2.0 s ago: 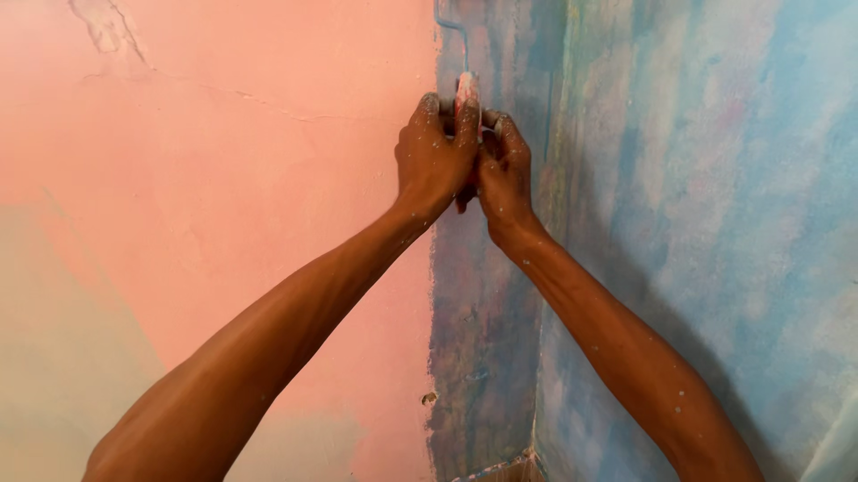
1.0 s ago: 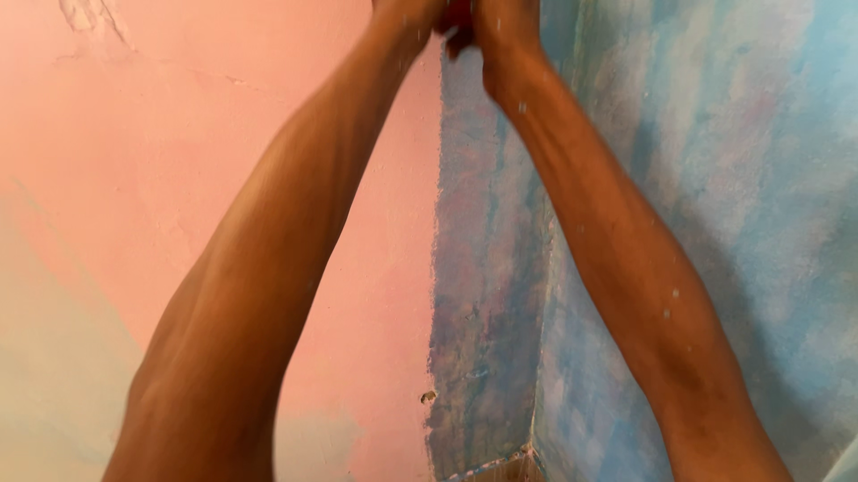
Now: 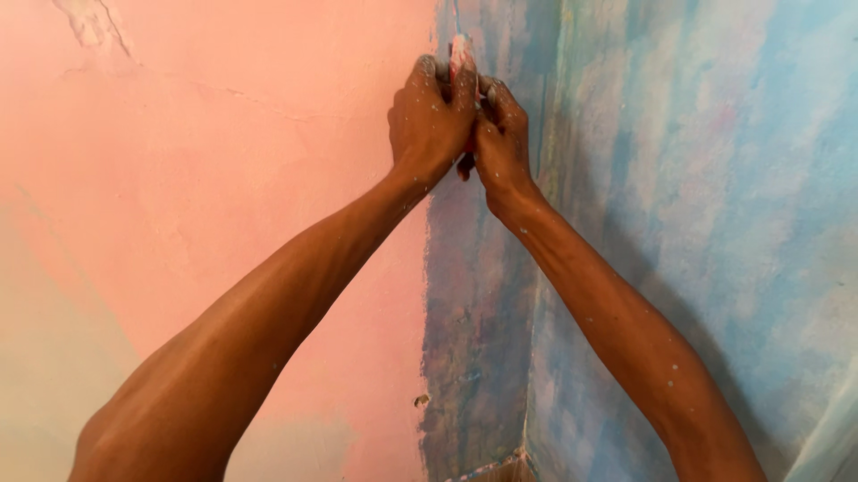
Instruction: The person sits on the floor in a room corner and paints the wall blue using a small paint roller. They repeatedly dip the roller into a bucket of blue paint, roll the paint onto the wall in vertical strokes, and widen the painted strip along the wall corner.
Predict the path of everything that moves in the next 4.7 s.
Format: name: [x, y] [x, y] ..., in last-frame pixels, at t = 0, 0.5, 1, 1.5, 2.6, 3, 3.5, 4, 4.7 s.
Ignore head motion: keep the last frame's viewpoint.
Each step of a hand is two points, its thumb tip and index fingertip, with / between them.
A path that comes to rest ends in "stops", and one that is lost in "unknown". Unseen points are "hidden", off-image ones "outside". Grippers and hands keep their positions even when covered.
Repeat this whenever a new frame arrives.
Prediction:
small paint roller with red handle: [460, 39] [448, 76] [449, 81] [451, 79] [440, 156] [439, 233] [432, 84] [435, 187] [432, 204]
left hand: [473, 56]/[454, 81] [463, 98]/[442, 119] [466, 107]/[443, 129] [463, 100]/[443, 122] [454, 187]/[439, 202] [448, 258]/[440, 271] [443, 94]/[424, 114] [446, 216]/[433, 231] [442, 239]/[430, 253]
right hand: [472, 84]/[454, 77] [462, 121]/[447, 109] [466, 134]/[452, 121] [465, 130]/[450, 122] [456, 211]/[444, 193] [452, 278]/[444, 255] [451, 123]/[433, 113] [450, 241]/[441, 224] [445, 263]/[436, 244]

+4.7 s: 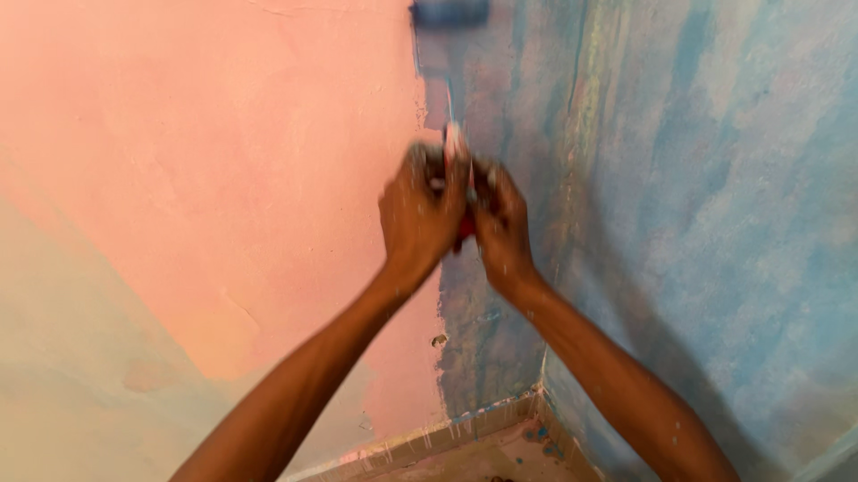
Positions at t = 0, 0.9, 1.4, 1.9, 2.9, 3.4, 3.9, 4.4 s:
small paint roller with red handle: [453, 120] [445, 219] [438, 156] [441, 238] [445, 331] [446, 347] [465, 424] outside
left hand: [465, 161]/[451, 179] [456, 253]/[449, 263] [442, 205]/[435, 216] [447, 275]/[440, 282] [453, 350]/[447, 350] [451, 380]/[444, 380] [340, 466]/[339, 468] outside
right hand: [468, 191]/[458, 169] [461, 284]/[457, 251] [451, 232]/[445, 206] [454, 304]/[450, 274] [457, 375]/[453, 347] [459, 400]/[455, 371] [503, 463]/[490, 430] outside

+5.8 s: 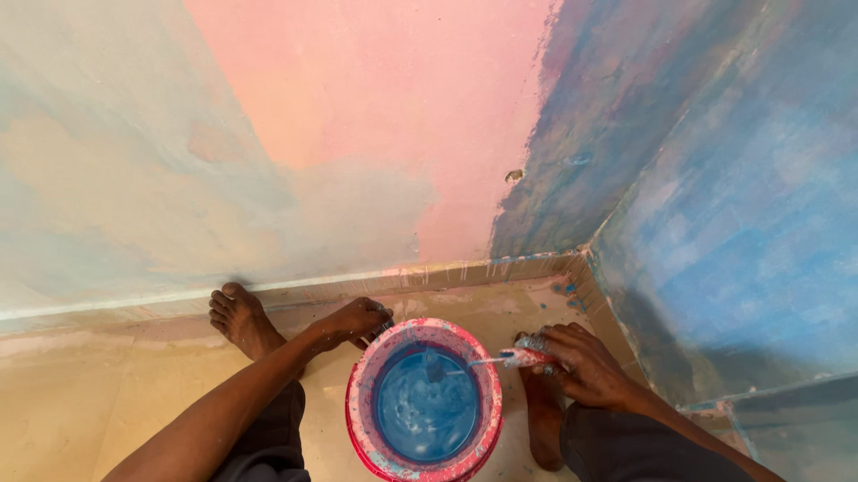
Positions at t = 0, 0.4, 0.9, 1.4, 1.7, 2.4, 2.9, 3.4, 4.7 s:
small paint roller with red handle: [493, 360] [499, 362] [497, 365] [488, 368] [491, 363] [481, 346] [517, 193] outside [516, 126]
left hand: [397, 308]/[393, 331] [402, 307]/[394, 330] [402, 307]/[395, 331] [402, 308]/[395, 333] [403, 307]/[395, 330] [398, 292]/[390, 306] [436, 217]/[431, 228] outside [517, 153]/[509, 155]
right hand: [555, 377]/[533, 345] [540, 370]/[528, 342] [549, 372]/[526, 341] [538, 372]/[525, 341] [544, 372]/[526, 344] [522, 359]/[514, 335] [524, 250]/[512, 234] outside [506, 187]/[500, 172]

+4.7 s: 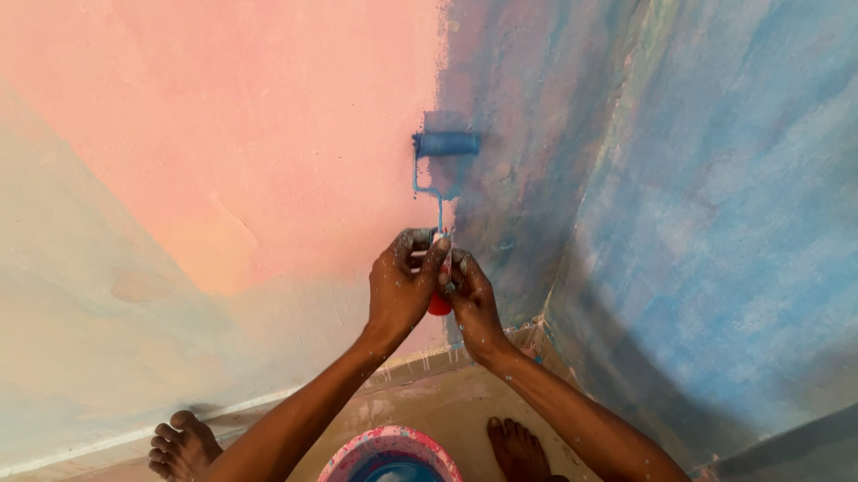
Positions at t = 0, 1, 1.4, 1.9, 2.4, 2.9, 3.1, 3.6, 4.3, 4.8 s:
small paint roller with red handle: [441, 222] [436, 319] [443, 296] [445, 287] [444, 316] [442, 364] [444, 331] [443, 372] [446, 394] [448, 400]
left hand: [442, 249]/[439, 249] [444, 330]/[439, 325] [447, 312]/[440, 309] [450, 312]/[440, 311] [447, 334]/[438, 330] [452, 377]/[438, 366] [449, 349]/[437, 346] [452, 381]/[437, 379] [463, 398]/[445, 417] [465, 401]/[445, 422]
right hand: [441, 279]/[436, 263] [437, 353]/[432, 333] [445, 332]/[435, 315] [444, 330]/[440, 310] [436, 352]/[436, 328] [438, 388]/[434, 365] [439, 360]/[434, 338] [437, 392]/[435, 376] [457, 436]/[468, 409] [458, 438]/[467, 413]

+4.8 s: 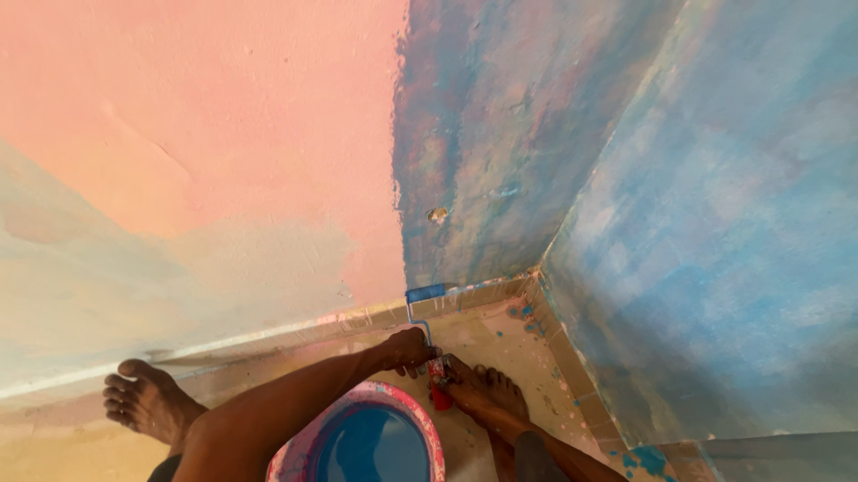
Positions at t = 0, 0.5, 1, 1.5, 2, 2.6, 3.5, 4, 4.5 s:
small paint roller with red handle: [432, 345] [431, 344] [429, 339] [430, 340] [433, 322] [434, 269] [430, 153] [460, 127] [400, 427]
left hand: [449, 348]/[427, 367] [448, 348]/[425, 365] [443, 344]/[426, 363] [445, 344]/[426, 364] [448, 327]/[425, 348] [444, 278]/[423, 279] [435, 182]/[420, 177] [378, 154]/[378, 176] [322, 349]/[321, 360]
right hand: [440, 384]/[450, 358] [444, 388]/[454, 359] [439, 383]/[454, 358] [440, 383]/[451, 358] [435, 356]/[438, 344] [433, 305]/[432, 282] [430, 210]/[426, 183] [463, 208]/[456, 191] [457, 417]/[440, 400]

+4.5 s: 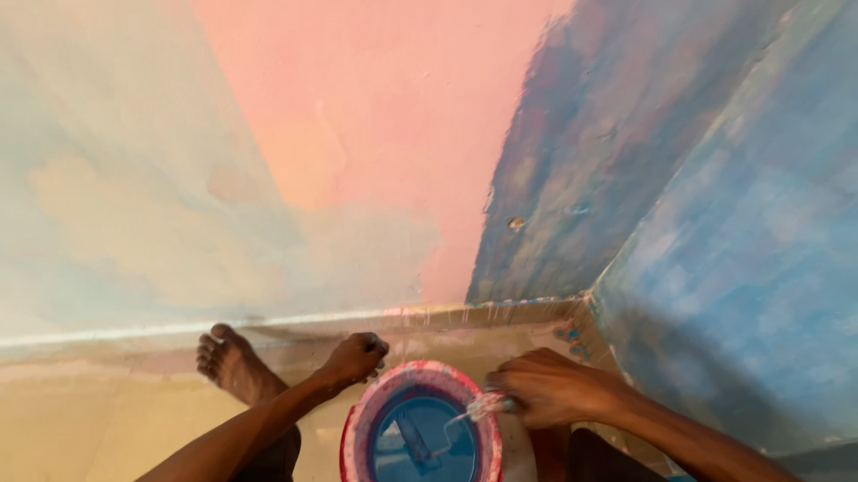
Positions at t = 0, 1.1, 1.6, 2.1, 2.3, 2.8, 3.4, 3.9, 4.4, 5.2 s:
small paint roller with red handle: [466, 414] [482, 406] [492, 399] [499, 401] [497, 395] [498, 395] [484, 344] [565, 79] outside outside
left hand: [396, 338]/[391, 350] [391, 363]/[381, 381] [392, 364]/[377, 382] [391, 365]/[379, 382] [390, 366]/[382, 381] [397, 359]/[388, 373] [420, 321]/[422, 322] [558, 123]/[551, 144] outside outside
right hand: [521, 411]/[504, 395] [545, 417]/[509, 374] [545, 406]/[527, 380] [550, 407]/[532, 376] [550, 409]/[531, 375] [532, 404]/[524, 379] [519, 320]/[510, 311] [555, 159]/[536, 148] outside outside

